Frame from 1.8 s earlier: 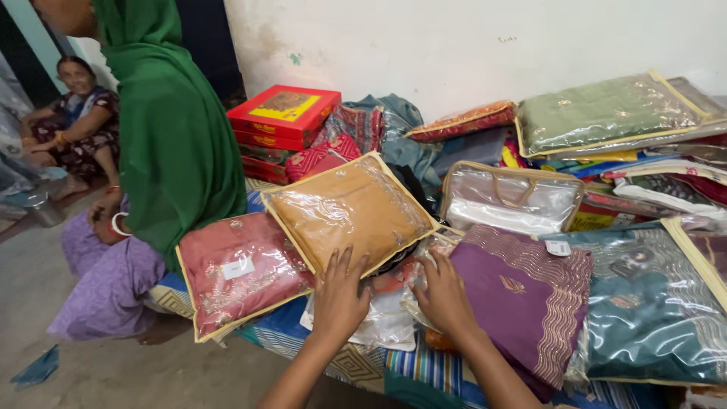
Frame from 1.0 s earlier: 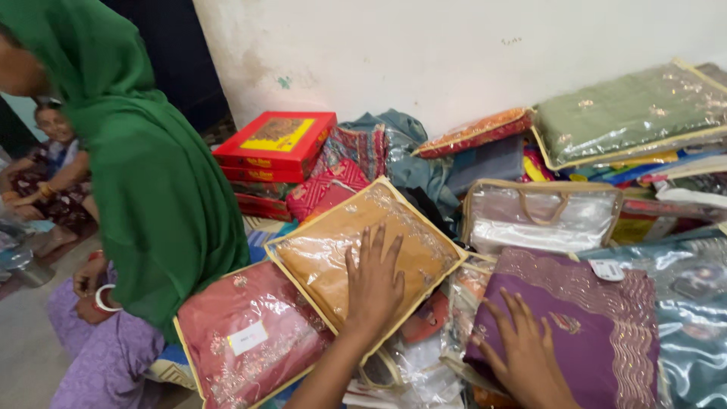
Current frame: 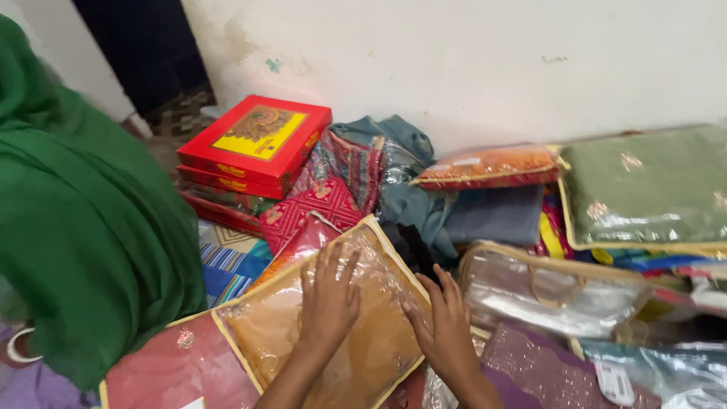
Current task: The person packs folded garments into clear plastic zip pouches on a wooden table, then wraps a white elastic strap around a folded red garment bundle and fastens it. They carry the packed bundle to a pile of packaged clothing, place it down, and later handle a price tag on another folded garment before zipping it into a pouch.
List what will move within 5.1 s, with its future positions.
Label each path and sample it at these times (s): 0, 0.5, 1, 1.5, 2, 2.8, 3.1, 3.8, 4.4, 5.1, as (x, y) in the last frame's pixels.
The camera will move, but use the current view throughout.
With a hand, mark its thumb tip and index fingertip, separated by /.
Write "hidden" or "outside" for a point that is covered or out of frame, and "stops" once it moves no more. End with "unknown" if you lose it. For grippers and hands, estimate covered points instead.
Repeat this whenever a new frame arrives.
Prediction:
red folded sari with green border: (310, 211) (310, 211) (300, 215) (300, 226) (331, 159) (292, 242) (277, 254) (335, 174) (630, 253) outside
multicoloured patterned folded sari: (344, 166) (344, 166) (344, 166) (344, 166) (344, 166) (328, 179) (325, 200) (437, 200) outside outside
left hand: (358, 289)/(355, 252) (310, 262)/(297, 232) (294, 253)/(279, 240) (293, 262)/(278, 252) (302, 199)/(299, 126) (258, 288)/(246, 261) (253, 290)/(241, 269) (343, 213)/(301, 168) (617, 300)/(557, 240) (571, 406)/(567, 369)
right hand: (407, 309)/(422, 278) (364, 245)/(369, 231) (326, 218)/(342, 204) (322, 232)/(332, 226) (354, 202)/(344, 180) (342, 184)/(383, 173) (344, 197)/(359, 196) (466, 198)/(507, 189) outside outside

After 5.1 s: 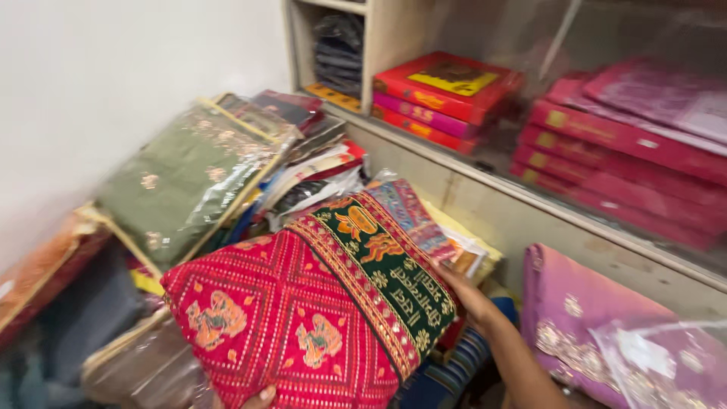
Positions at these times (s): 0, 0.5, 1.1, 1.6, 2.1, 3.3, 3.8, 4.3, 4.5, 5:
red folded sari with green border: (312, 309) (458, 364) outside outside outside outside outside outside outside outside
multicoloured patterned folded sari: (409, 216) outside stops
left hand: (266, 374)/(248, 351) outside/(352, 363) outside outside outside outside outside outside outside outside
right hand: (438, 266)/(432, 266) (586, 354)/(568, 305) outside outside outside outside outside outside outside outside

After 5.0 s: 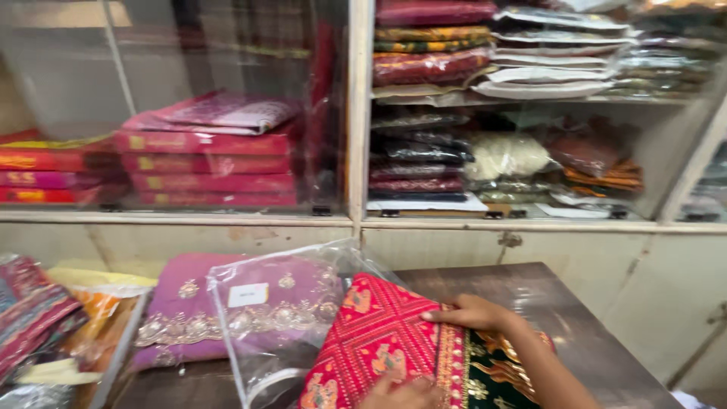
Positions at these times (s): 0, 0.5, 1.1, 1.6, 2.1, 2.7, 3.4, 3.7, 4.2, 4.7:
red folded sari with green border: (415, 354) (454, 360) (502, 334) (468, 350) (459, 367) (447, 347) (411, 343) (404, 347) (411, 370) (410, 385)
clear plastic zip pouch with white trim: (278, 320) (292, 328) (311, 322) (289, 322) (287, 347) (273, 332) (247, 322) (257, 319) (274, 304) (293, 300)
left hand: (431, 403)/(439, 382) (319, 387)/(325, 351) (352, 293)/(341, 279) (361, 347)/(361, 335) outside/(359, 350) (349, 396)/(334, 377) (332, 390)/(321, 363) (312, 376)/(271, 361) (277, 365)/(245, 353) (256, 353)/(282, 347)
right hand: (426, 315)/(439, 322) (483, 316)/(499, 318) (571, 307)/(550, 327) (509, 307)/(506, 334) (440, 389)/(444, 358) (382, 393)/(393, 341) (334, 396)/(324, 360) outside/(357, 352) outside/(336, 363) outside/(288, 390)

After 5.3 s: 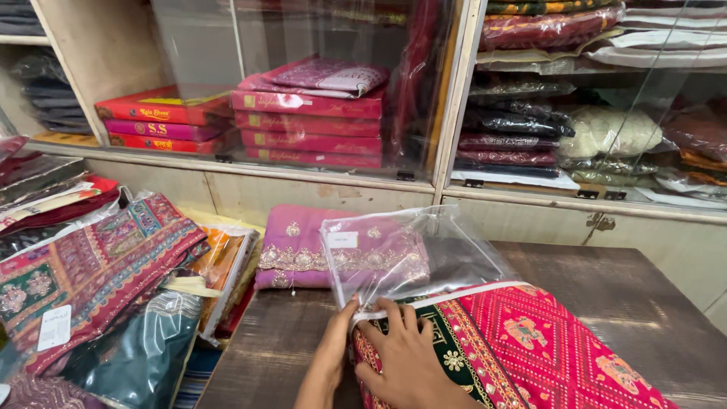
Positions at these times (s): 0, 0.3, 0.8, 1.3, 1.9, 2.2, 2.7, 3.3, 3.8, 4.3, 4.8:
red folded sari with green border: (500, 354) (510, 363) (474, 347) (479, 341) (472, 332) (486, 328) (522, 335) (532, 341) (532, 332) (474, 331) (469, 328)
clear plastic zip pouch with white trim: (415, 259) (409, 263) (406, 267) (401, 269) (445, 248) (462, 244) (464, 243) (460, 241) (458, 247) (439, 248) (427, 255)
left hand: (353, 294)/(373, 304) (366, 301)/(367, 297) (493, 292)/(483, 282) (509, 271)/(501, 272) (485, 297)/(481, 275) (368, 275)/(366, 284) (386, 284)/(395, 276) (395, 291)/(399, 283) (421, 307)/(415, 295) (375, 278)/(371, 256) (523, 281)/(520, 270)
right hand: (362, 373)/(365, 322) (365, 369)/(364, 322) (537, 310)/(537, 335) (536, 323)/(527, 296) (554, 308)/(556, 295) (552, 296)/(557, 274) (365, 351)/(416, 297) (428, 326)/(431, 286) (415, 313)/(428, 288) (547, 308)/(549, 335) (564, 324)/(534, 333)

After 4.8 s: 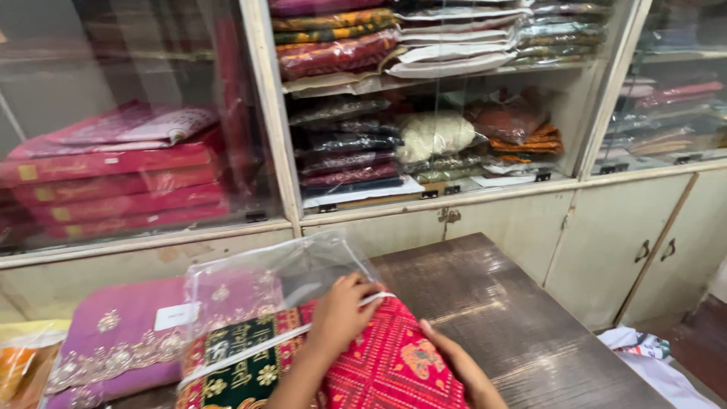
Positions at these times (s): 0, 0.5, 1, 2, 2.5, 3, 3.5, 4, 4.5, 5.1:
red folded sari with green border: (341, 364) (317, 374) (319, 372) (338, 368) (358, 364) (386, 356) (393, 343) (390, 337) (361, 355) (337, 362)
clear plastic zip pouch with white trim: (278, 301) (269, 298) (281, 303) (299, 293) (321, 287) (321, 288) (311, 279) (313, 285) (295, 296) (291, 307)
left hand: (378, 298)/(376, 286) (352, 305)/(364, 292) (365, 319)/(365, 306) (378, 337)/(382, 332) (233, 362)/(235, 361) (245, 355)/(257, 356) (262, 362)/(274, 355) (296, 372)/(289, 356) (265, 404)/(271, 379) (393, 314)/(385, 300)
right hand: (424, 328)/(402, 345) (395, 358)/(385, 330) (412, 329)/(400, 340) (427, 328)/(420, 331) (370, 313)/(360, 307) outside/(294, 377) (312, 375)/(310, 355) (303, 369)/(303, 361) (373, 317)/(377, 308) (446, 324)/(417, 342)

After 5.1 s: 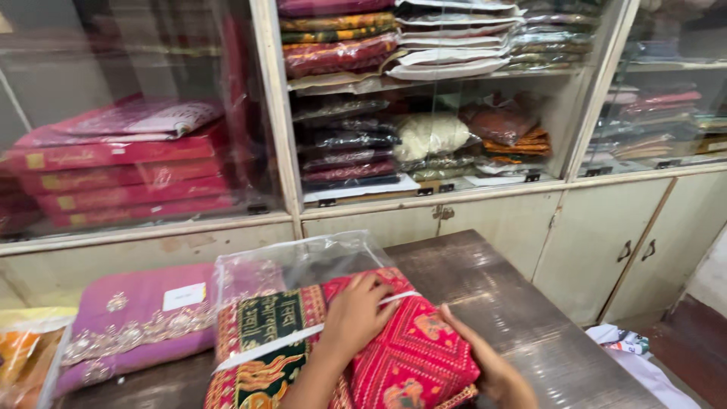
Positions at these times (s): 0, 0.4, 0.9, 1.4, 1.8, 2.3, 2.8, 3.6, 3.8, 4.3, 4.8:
red folded sari with green border: (341, 347) (335, 341) (356, 342) (372, 339) (382, 337) (378, 306) (344, 342) (336, 343) (335, 340) (366, 339) (388, 328)
clear plastic zip pouch with white trim: (301, 293) (297, 291) (332, 283) (336, 279) (326, 279) (319, 270) (311, 287) (310, 295) (318, 293) (335, 291) (349, 285)
left hand: (396, 301)/(388, 288) (385, 301)/(387, 298) (312, 302)/(310, 288) (258, 355)/(265, 362) (263, 347)/(274, 348) (303, 366)/(301, 349) (246, 403)/(244, 391) (394, 311)/(396, 307) (409, 310)/(406, 298) (286, 310)/(278, 300) (285, 375)/(282, 372)
right hand: (445, 312)/(416, 330) (425, 347)/(412, 338) (446, 316)/(442, 310) outside/(291, 366) (288, 376)/(298, 343) (311, 360)/(310, 349) (416, 301)/(429, 295) (429, 350)/(446, 303) (423, 358)/(426, 322) (461, 316)/(472, 290) (309, 391)/(321, 356)

